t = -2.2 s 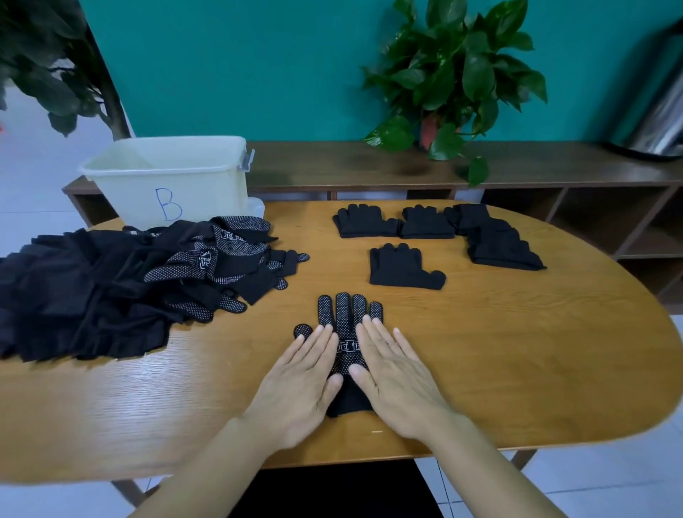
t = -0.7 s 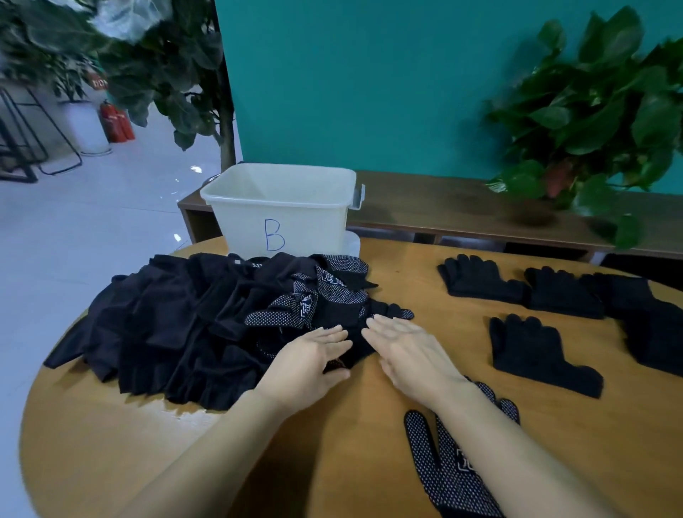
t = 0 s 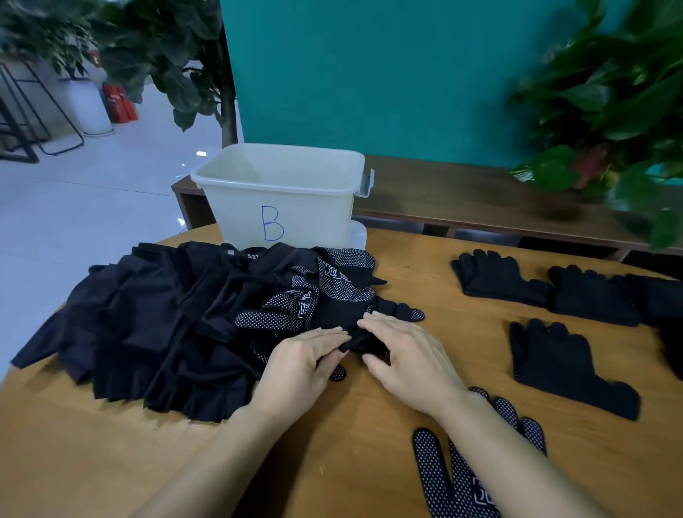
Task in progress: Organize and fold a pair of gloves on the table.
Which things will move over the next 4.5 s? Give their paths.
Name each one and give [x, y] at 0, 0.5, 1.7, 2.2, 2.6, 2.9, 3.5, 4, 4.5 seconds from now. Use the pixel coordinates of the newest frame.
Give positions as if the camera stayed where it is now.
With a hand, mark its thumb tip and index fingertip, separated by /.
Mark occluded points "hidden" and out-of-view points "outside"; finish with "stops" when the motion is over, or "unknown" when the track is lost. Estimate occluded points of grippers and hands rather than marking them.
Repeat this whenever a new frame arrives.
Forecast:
black dotted work glove: [363, 335] [336, 300] [449, 416] [484, 382] [489, 378] [542, 465] outside [547, 346] [536, 357]
left hand: [343, 349]/[350, 331] [306, 255]/[322, 257] [422, 292]/[404, 317] [449, 297]/[420, 332] [491, 324]/[505, 294] [514, 357]/[537, 346] [551, 399]/[528, 374] [518, 288]/[505, 283] [502, 320]/[497, 318]
right hand: [363, 345]/[354, 310] [348, 256]/[360, 277] [497, 303]/[507, 350] [511, 302]/[506, 323] [521, 331]/[505, 304] [571, 365]/[562, 359] [631, 407]/outside [568, 299]/[594, 311] [545, 335]/[580, 353]

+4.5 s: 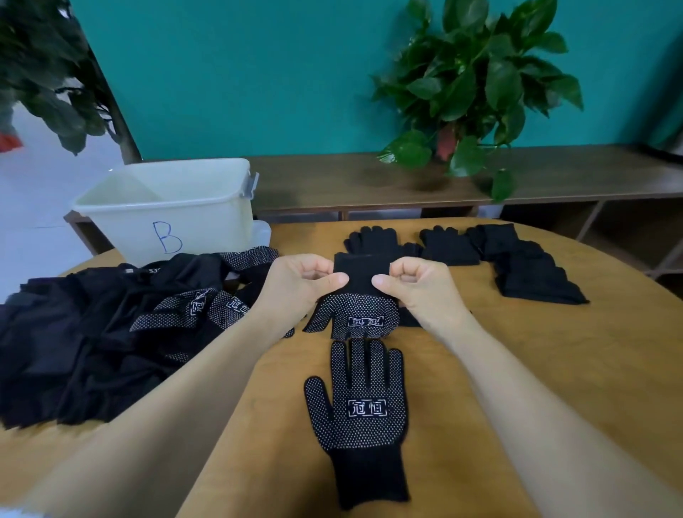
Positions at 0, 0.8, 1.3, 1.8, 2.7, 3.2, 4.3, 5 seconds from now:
black dotted work glove: [364, 417] [364, 417] [364, 417] [364, 417] hidden hidden [363, 432] [373, 397]
black dotted work glove: [363, 299] [364, 400] [367, 412] [367, 418] [361, 426] [361, 426] [360, 421] [372, 394]
left hand: [344, 278]/[343, 277] [331, 456]/[348, 434] [323, 461]/[347, 447] [330, 454]/[351, 442] [353, 382]/[349, 333] [333, 469]/[337, 397] [348, 495]/[357, 450] [357, 402]/[352, 386]
right hand: [375, 282]/[390, 289] [400, 469]/[379, 439] [401, 453]/[387, 446] [405, 460]/[389, 449] [363, 383]/[367, 335] [382, 437]/[381, 373] [360, 477]/[354, 412] [403, 403]/[405, 386]

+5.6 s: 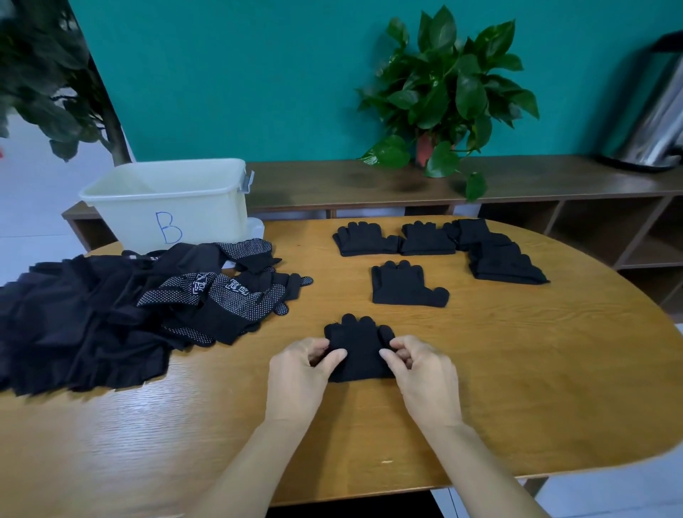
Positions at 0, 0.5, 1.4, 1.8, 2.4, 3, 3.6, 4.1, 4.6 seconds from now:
black dotted work glove: [359, 351] [357, 353] [357, 344] [354, 345] [356, 340] [389, 295] [402, 278] [399, 279] [421, 275]
black dotted work glove: [359, 348] [357, 350] [356, 340] [354, 341] [356, 335] [389, 291] [402, 275] [399, 276] [421, 272]
left hand: [340, 348]/[327, 335] [347, 394]/[334, 335] [353, 367]/[348, 348] [351, 370]/[346, 331] [336, 337]/[350, 310] [374, 288]/[382, 267] [371, 303]/[393, 272] [388, 295]/[393, 270] [395, 319]/[410, 291]
right hand: [382, 348]/[391, 341] [377, 377]/[379, 329] [361, 374]/[364, 345] [362, 379]/[364, 345] [381, 334]/[367, 319] [410, 288]/[398, 278] [433, 306]/[411, 275] [417, 297]/[411, 275] [443, 321]/[426, 288]

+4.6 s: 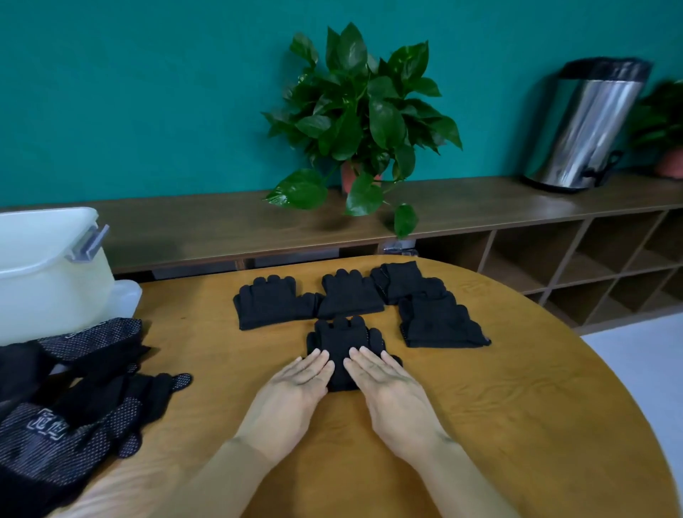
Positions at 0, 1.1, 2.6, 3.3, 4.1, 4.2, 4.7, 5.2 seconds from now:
black dotted work glove: [341, 348] [353, 328] stops
black dotted work glove: [341, 344] [352, 324] stops
black dotted work glove: [48, 449] [48, 449] [48, 449] [49, 437] outside outside outside outside
left hand: [312, 414]/[329, 373] [308, 427]/[297, 363] outside outside outside outside outside outside
right hand: [372, 411]/[347, 369] [339, 408]/[354, 371] outside/[16, 492] outside outside outside outside outside

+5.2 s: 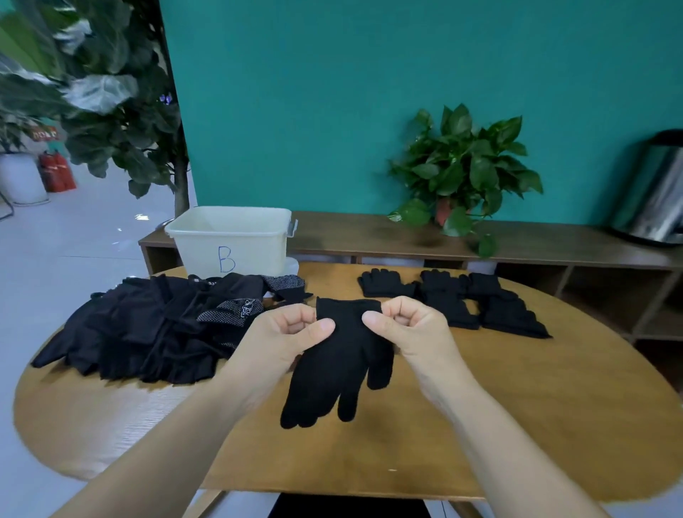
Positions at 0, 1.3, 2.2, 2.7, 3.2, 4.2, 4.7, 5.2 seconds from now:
black dotted work glove: [341, 356] [373, 391] stops
black dotted work glove: [292, 316] [292, 316] [292, 316] [292, 316] [291, 316] [283, 333] [285, 350] [281, 348]
black dotted work glove: [317, 320] [317, 320] [317, 320] [317, 320] [316, 316] [307, 373] [295, 396] [295, 396]
left hand: [339, 326]/[329, 335] [339, 409]/[361, 394] [358, 379]/[351, 346] [279, 357]/[277, 334] [278, 343]/[282, 327] [272, 308]/[280, 304] [243, 354]/[251, 344] [261, 367]/[272, 349]
right hand: [364, 316]/[382, 328] [409, 416]/[386, 396] [375, 365]/[378, 341] [337, 372]/[336, 361] [309, 335]/[305, 325] [311, 316]/[298, 315] [323, 330]/[310, 319] [288, 351]/[279, 340]

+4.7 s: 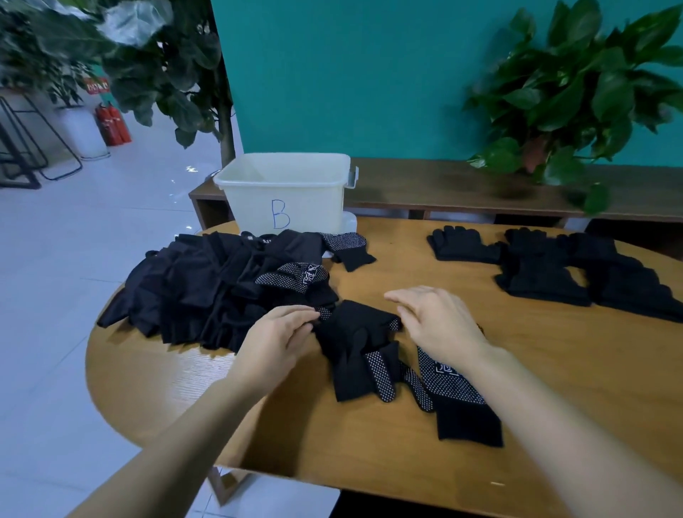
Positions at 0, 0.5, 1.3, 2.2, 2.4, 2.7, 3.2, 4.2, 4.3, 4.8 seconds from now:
black dotted work glove: [354, 324] [349, 320] [337, 302] [414, 313] [432, 318] [464, 324] [477, 264] [472, 330] [467, 342] [459, 368]
left hand: [307, 325]/[316, 314] [326, 340]/[337, 319] [327, 275]/[335, 277] [399, 260]/[379, 282] [424, 265]/[418, 288] [451, 272]/[453, 271] [465, 229]/[473, 229] [454, 331]/[461, 335] [452, 361]/[462, 361] [447, 411]/[448, 406]
right hand: [402, 304]/[385, 290] [359, 325]/[347, 312] [339, 289]/[339, 279] [440, 267]/[447, 291] [461, 262]/[486, 304] [492, 263]/[538, 297] [501, 221]/[520, 245] [495, 336]/[497, 359] [489, 371]/[479, 364] [494, 433]/[474, 404]

